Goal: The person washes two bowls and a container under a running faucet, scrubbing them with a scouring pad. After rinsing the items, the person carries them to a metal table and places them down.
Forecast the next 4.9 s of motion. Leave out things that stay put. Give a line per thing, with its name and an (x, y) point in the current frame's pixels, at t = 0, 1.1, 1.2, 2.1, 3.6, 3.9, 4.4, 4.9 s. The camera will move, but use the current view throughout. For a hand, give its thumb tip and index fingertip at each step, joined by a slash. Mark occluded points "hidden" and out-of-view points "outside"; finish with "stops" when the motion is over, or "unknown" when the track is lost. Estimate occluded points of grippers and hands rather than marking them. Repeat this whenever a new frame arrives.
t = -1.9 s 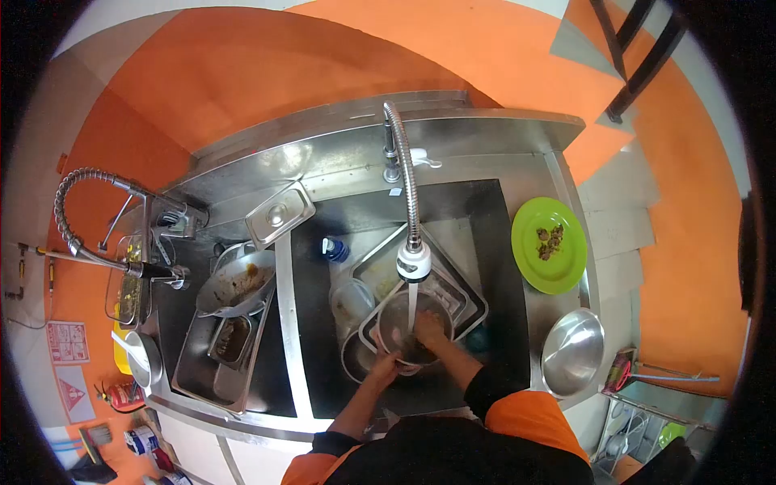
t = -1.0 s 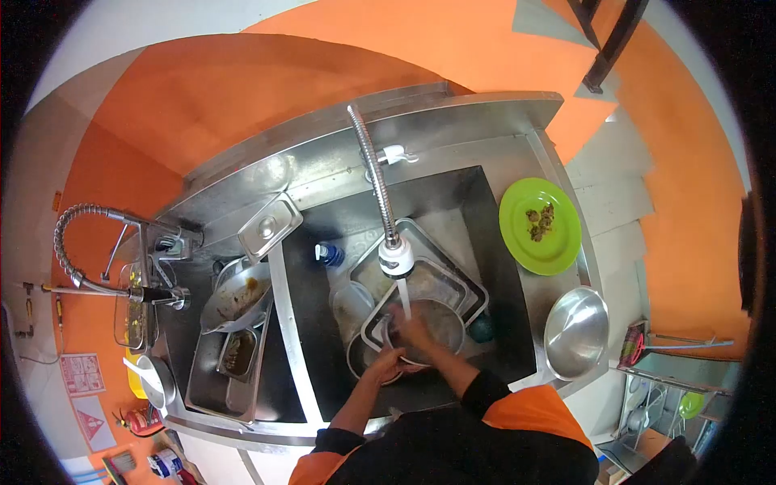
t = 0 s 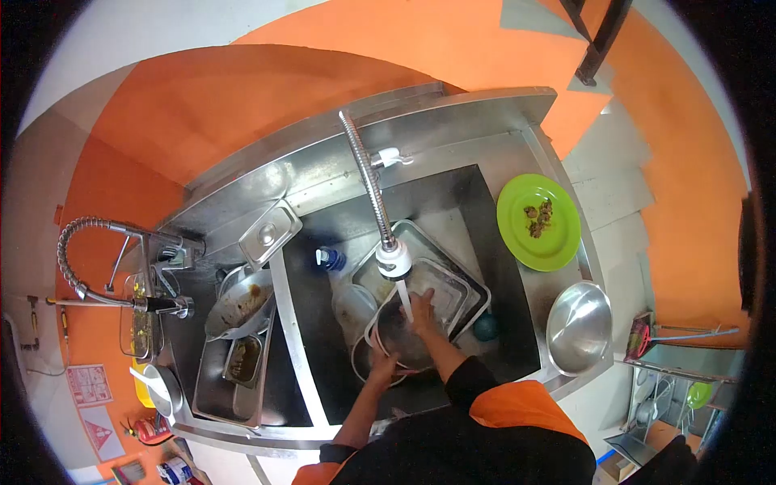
stainless steel bowl: (403, 332) (415, 339) (417, 339) (416, 340) (410, 352) (405, 348) (406, 346) (395, 333)
left hand: (401, 351)/(380, 325) (401, 355)/(380, 333) (396, 355)/(379, 333) (397, 356)/(382, 335) (395, 362)/(378, 331) (389, 361)/(373, 329) (384, 360)/(377, 342) (390, 357)/(366, 327)
right hand: (402, 303)/(403, 291) (391, 316)/(386, 300) (381, 327)/(366, 314) (392, 316)/(390, 300) (383, 328)/(378, 315) (376, 326)/(364, 316) (377, 328)/(375, 318) (415, 325)/(418, 299)

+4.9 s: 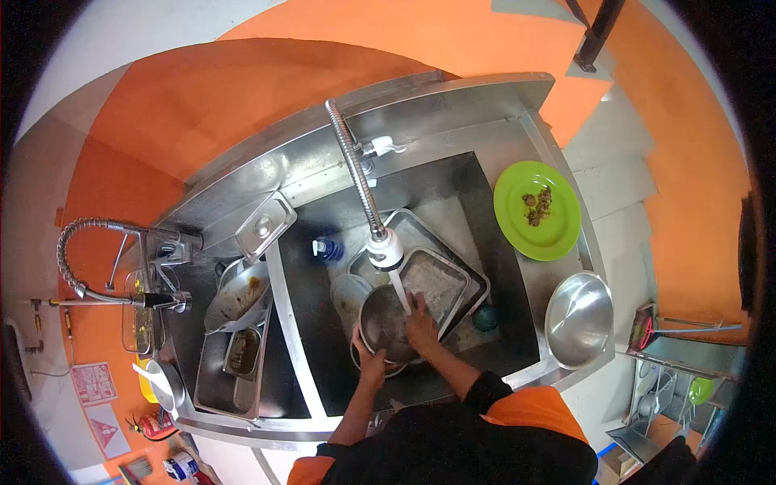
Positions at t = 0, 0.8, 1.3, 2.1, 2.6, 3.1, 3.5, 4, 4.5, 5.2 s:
stainless steel bowl: (392, 324) (396, 328) (402, 324) (390, 338) stops
steel wool scouring pad: hidden (374, 339) (408, 351) (425, 292) (383, 314) hidden hidden hidden hidden hidden
left hand: (386, 348)/(362, 317) (388, 356)/(366, 334) (392, 346)/(371, 321) (386, 314)/(386, 327) (375, 309)/(379, 325) (362, 322)/(373, 331) (364, 323)/(368, 341) (348, 314)/(360, 335) (355, 314)/(360, 332) (361, 309)/(365, 329)
right hand: (412, 316)/(415, 289) (378, 342)/(369, 325) (406, 345)/(409, 330) (414, 295)/(424, 283) (377, 307)/(378, 297) (390, 302)/(389, 299) (390, 289)/(388, 293) (391, 301)/(394, 301) (361, 320)/(360, 310) (395, 300)/(395, 294)

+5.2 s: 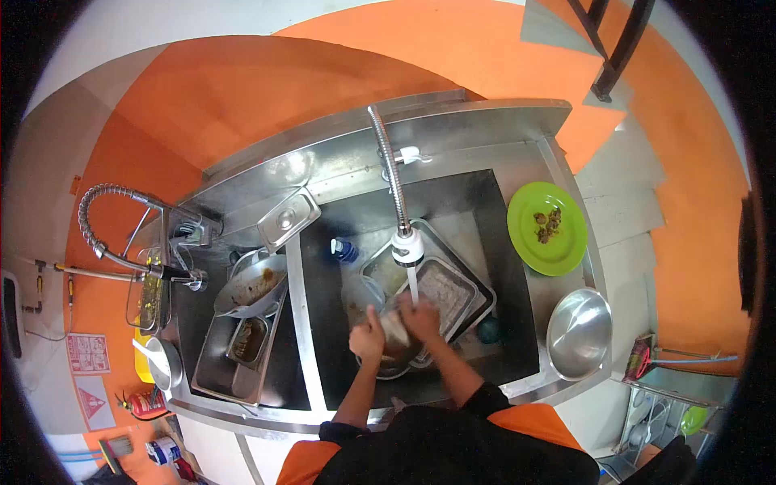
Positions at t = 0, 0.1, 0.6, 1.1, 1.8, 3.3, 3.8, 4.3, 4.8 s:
stainless steel bowl: (395, 336) (396, 330) (400, 329) (396, 332) (394, 328) (396, 288) (419, 326) (434, 310) (438, 320)
left hand: (375, 306)/(375, 326) (364, 306)/(370, 326) (365, 305)/(364, 329) (373, 302)/(370, 324) (365, 305)/(376, 316) (359, 294)/(372, 303) (393, 293)/(392, 309) (418, 328)/(422, 327) (422, 343)/(405, 314)
right hand: (407, 301)/(407, 296) (412, 298)/(411, 294) (415, 288)/(414, 291) (386, 304)/(388, 297) (405, 293)/(404, 285) (409, 308)/(409, 294) (446, 304)/(454, 288) (433, 345)/(433, 332) (435, 315)/(435, 301)

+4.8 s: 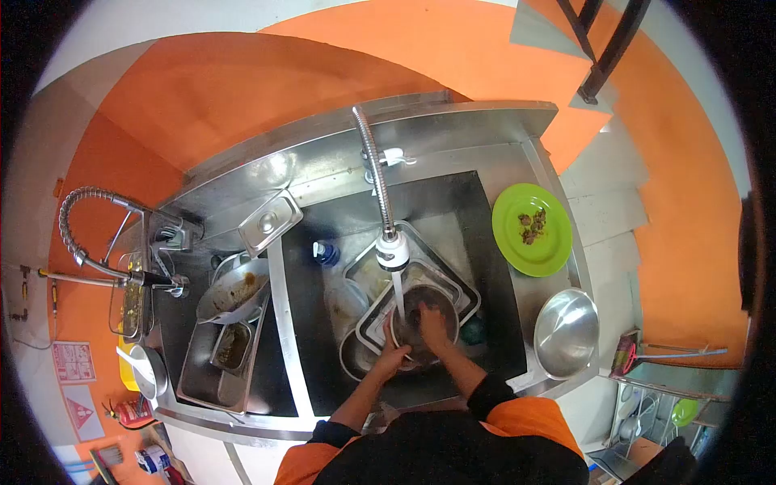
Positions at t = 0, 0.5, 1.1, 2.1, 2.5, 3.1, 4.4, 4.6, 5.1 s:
stainless steel bowl: (423, 323) (407, 316) (402, 319) (407, 321) (391, 314) (418, 300) (315, 316) (318, 349) (343, 359)
steel wool scouring pad: hidden hidden hidden hidden hidden hidden (439, 338) (436, 334) (456, 387)
left hand: (408, 347)/(389, 318) (389, 341)/(383, 327) (386, 345)/(371, 326) (390, 344)/(381, 328) (386, 335)/(367, 303) (419, 299)/(426, 278) (286, 347)/(257, 316) (290, 373)/(290, 358) (329, 371)/(327, 347)
right hand: (420, 318)/(420, 304) (395, 319)/(392, 306) (387, 320)/(382, 307) (389, 298)/(400, 283) (386, 316)/(393, 307) (406, 188)/(409, 192) (426, 315)/(431, 324) (422, 312)/(423, 322) (444, 405)/(434, 405)

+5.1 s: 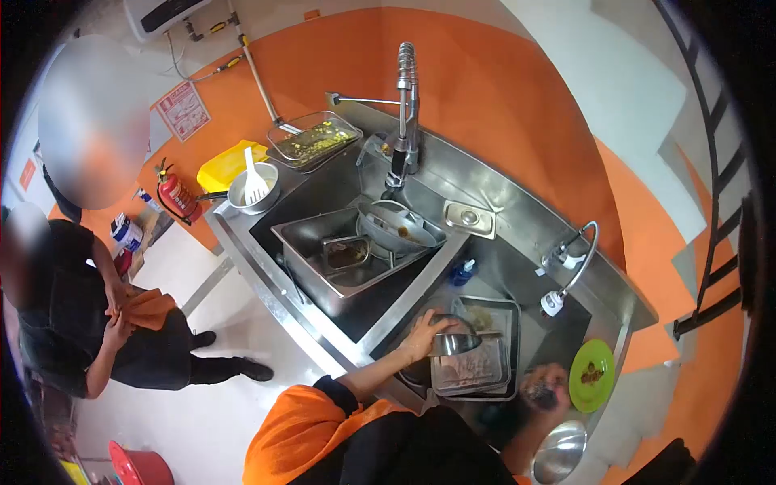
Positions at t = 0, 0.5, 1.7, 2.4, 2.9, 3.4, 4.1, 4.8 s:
stainless steel bowl: (452, 337) (444, 338) (431, 341) (447, 332) (476, 349) (543, 325) (537, 463) (579, 456)
steel wool scouring pad: (542, 395) hidden (479, 310) (453, 244) stops
left hand: (430, 336)/(455, 320) (425, 346)/(441, 325) (263, 236)/(257, 206) (422, 337)/(424, 311) (450, 325)/(447, 318) (408, 333)/(412, 332) (463, 325)/(455, 326) (460, 305)/(459, 303)
right hand: (559, 383)/(547, 384) (467, 389)/(477, 386) (474, 313)/(485, 296) (465, 250)/(471, 240) (476, 362)/(478, 360) (551, 380)/(541, 374) outside (555, 477)/(563, 477)

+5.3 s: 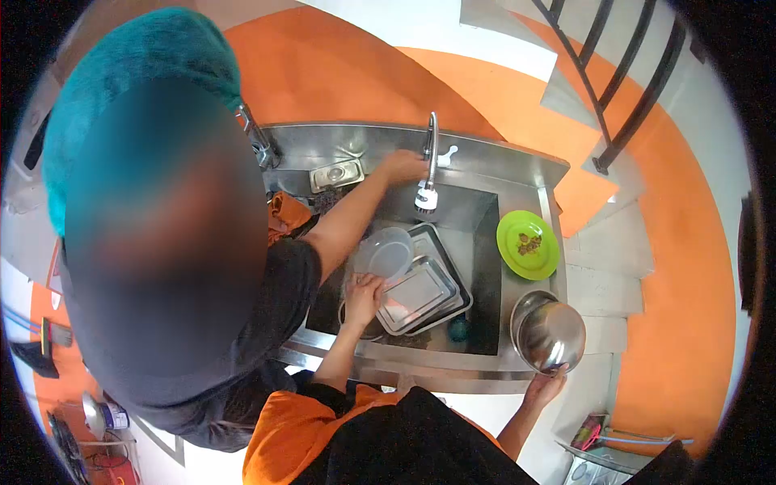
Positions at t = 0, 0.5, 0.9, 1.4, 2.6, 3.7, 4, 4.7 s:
stainless steel bowl: (552, 336) (546, 338) (548, 334) (544, 315) (542, 324) stops
clear plastic container: (384, 256) (424, 288) (428, 293) (429, 297) (461, 319) (448, 317) stops
green plate with food scraps: (527, 245) (527, 245) (527, 245) (527, 245) (527, 245) (528, 246) (527, 239) (584, 162)
left hand: (382, 285)/(383, 279) (400, 317)/(409, 313) (409, 321)/(414, 317) (410, 325)/(416, 320) (429, 346)/(437, 340) (432, 319)/(423, 315) stops
right hand: (568, 362)/(564, 354) (549, 373)/(545, 365) (559, 370)/(557, 367) (556, 321)/(556, 321) (481, 341)/(479, 338) (551, 270)/(549, 274) (551, 253)/(548, 253) (608, 192)/(607, 193)

